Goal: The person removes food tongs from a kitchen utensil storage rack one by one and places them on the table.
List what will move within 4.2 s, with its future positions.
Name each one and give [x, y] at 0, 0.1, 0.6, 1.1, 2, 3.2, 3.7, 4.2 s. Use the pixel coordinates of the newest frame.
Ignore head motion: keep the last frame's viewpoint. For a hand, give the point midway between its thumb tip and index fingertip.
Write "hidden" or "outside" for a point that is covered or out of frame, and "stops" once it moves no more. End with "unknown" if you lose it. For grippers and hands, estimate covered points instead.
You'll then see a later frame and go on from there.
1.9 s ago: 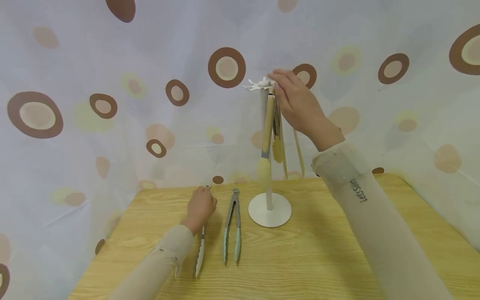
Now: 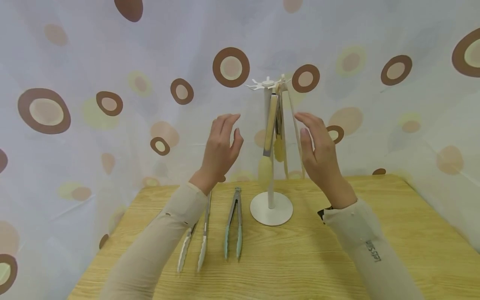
left hand: [244, 124] [248, 120] [261, 94] [271, 88] [268, 93] stops
right hand: [303, 124] [305, 125] [309, 131] [309, 133] [300, 133] [291, 129] [296, 128] [300, 126]

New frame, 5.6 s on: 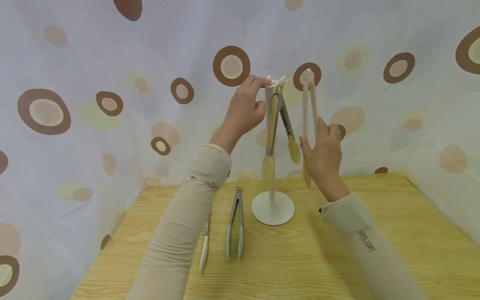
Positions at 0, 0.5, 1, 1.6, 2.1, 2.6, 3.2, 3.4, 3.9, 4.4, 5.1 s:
beige plastic tongs: [311, 129] [314, 138] [316, 149] [318, 164] [320, 176] [320, 188] [319, 199] [319, 202] [318, 206] [318, 209] [316, 213]
right hand: [313, 129] [315, 136] [318, 143] [319, 157] [320, 169] [320, 183] [318, 195] [318, 197] [317, 201] [317, 203] [314, 207]

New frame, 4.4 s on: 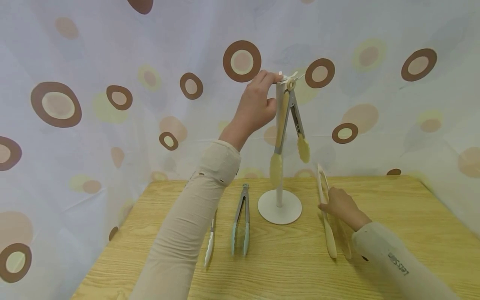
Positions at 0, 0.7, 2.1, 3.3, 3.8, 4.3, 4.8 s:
beige plastic tongs: [327, 210] [326, 215] [324, 216] [323, 225] stops
right hand: [326, 204] [323, 208] [321, 210] [323, 199] [320, 176] [319, 157] [313, 143]

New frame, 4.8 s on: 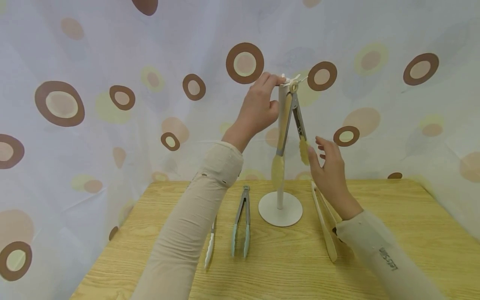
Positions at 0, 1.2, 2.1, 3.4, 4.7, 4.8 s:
yellow-tipped metal tongs: [290, 133] [290, 132] [291, 132] [298, 127] [336, 134] [340, 137]
right hand: [315, 145] [294, 131] [294, 129] [301, 125] [336, 132] [339, 134]

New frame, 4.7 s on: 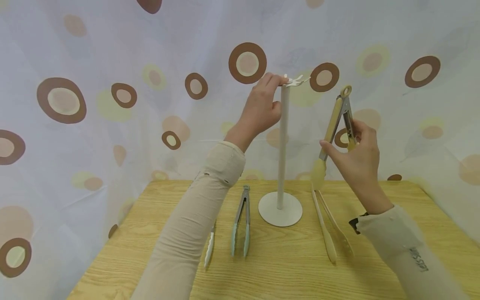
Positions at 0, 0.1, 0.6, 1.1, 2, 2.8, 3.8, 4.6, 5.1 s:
yellow-tipped metal tongs: [338, 135] [342, 138] [359, 152] [372, 171] [373, 197] [376, 213] [374, 216] [372, 218] [370, 220]
right hand: [338, 133] [341, 135] [358, 147] [370, 161] [371, 186] [373, 207] [370, 208] [367, 210] [365, 212]

